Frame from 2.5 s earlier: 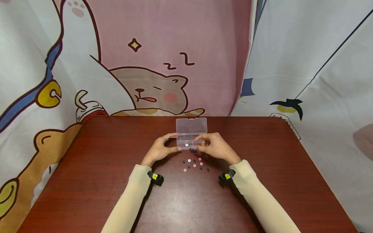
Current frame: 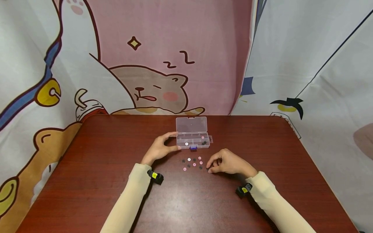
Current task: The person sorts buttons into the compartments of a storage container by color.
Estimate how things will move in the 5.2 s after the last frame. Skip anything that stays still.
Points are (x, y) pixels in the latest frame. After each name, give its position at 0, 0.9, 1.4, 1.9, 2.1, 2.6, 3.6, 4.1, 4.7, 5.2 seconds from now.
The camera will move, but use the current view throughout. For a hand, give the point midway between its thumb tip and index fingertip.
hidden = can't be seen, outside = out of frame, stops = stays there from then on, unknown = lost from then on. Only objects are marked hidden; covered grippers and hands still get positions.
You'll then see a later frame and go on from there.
black button: (208, 169) (208, 170) (208, 170) (207, 169) (208, 168) (208, 166) (207, 157) (206, 152) (206, 144) (202, 140)
right hand: (213, 172) (213, 172) (213, 172) (213, 171) (213, 170) (213, 167) (212, 158) (211, 153) (210, 146) (207, 141)

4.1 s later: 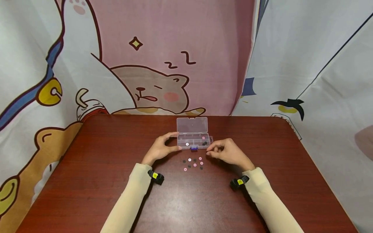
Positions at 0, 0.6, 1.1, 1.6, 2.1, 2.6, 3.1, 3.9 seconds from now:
black button: (207, 152) (206, 144) (202, 141) (202, 139) (200, 144) stops
right hand: (212, 154) (211, 146) (207, 142) (205, 140) (206, 139) (207, 140) (206, 146) (205, 155)

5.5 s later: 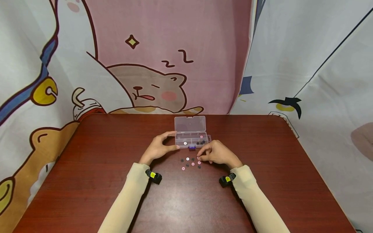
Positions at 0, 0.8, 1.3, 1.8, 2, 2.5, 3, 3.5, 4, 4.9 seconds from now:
pink button: (198, 157) (199, 158) (199, 158) (200, 159) (200, 158) (200, 155) (200, 152) (201, 150) (203, 144) (205, 137)
right hand: (202, 159) (203, 160) (203, 160) (204, 160) (204, 159) (204, 157) (204, 154) (205, 151) (207, 145) (208, 137)

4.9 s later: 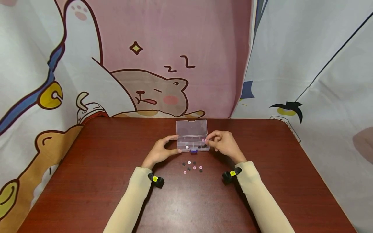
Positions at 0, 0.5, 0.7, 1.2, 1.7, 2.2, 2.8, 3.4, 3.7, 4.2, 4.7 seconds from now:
right hand: (210, 141) (210, 137) (210, 136) (211, 135) (210, 139) (208, 146) (206, 155) (205, 165) (205, 169) stops

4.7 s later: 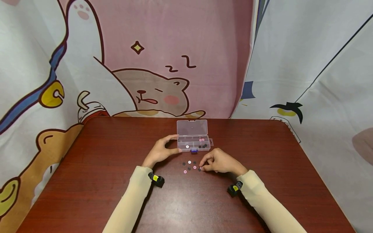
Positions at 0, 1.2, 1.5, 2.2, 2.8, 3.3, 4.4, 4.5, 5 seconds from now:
pink button: (201, 168) (201, 168) (201, 168) (200, 165) (201, 158) (202, 151) (200, 139) (200, 139) (197, 142)
right hand: (205, 169) (206, 169) (205, 169) (204, 167) (204, 159) (205, 152) (204, 140) (204, 139) (202, 137)

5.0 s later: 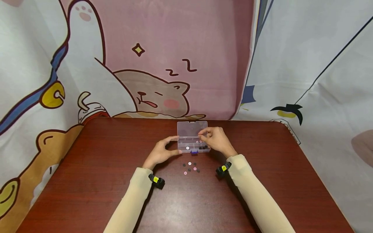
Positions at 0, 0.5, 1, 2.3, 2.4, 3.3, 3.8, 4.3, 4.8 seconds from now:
right hand: (202, 136) (202, 137) (202, 142) (201, 161) (202, 163) (203, 173) stops

